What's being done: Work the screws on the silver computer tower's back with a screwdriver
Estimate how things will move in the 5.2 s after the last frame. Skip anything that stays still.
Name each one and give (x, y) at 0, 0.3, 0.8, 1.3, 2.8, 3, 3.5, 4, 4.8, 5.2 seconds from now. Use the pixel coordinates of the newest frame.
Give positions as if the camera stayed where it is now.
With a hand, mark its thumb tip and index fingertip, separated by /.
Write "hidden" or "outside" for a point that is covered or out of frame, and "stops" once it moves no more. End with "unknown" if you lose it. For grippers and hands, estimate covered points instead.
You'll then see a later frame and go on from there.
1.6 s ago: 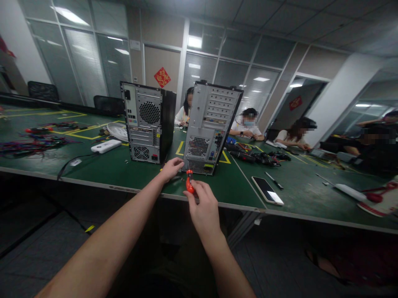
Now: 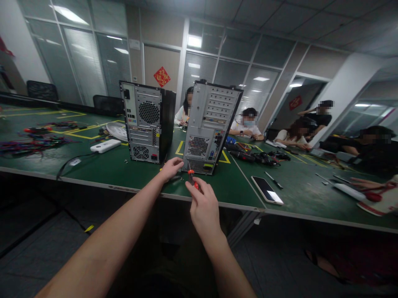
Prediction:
right hand: (195, 192)/(184, 183) (187, 190)/(188, 181) (188, 190)/(187, 180) (192, 193)/(182, 182) (189, 191)/(187, 181) (187, 191)/(187, 182) (190, 191)/(186, 181) (194, 191)/(185, 180) (193, 192)/(182, 180) (189, 191)/(187, 179)

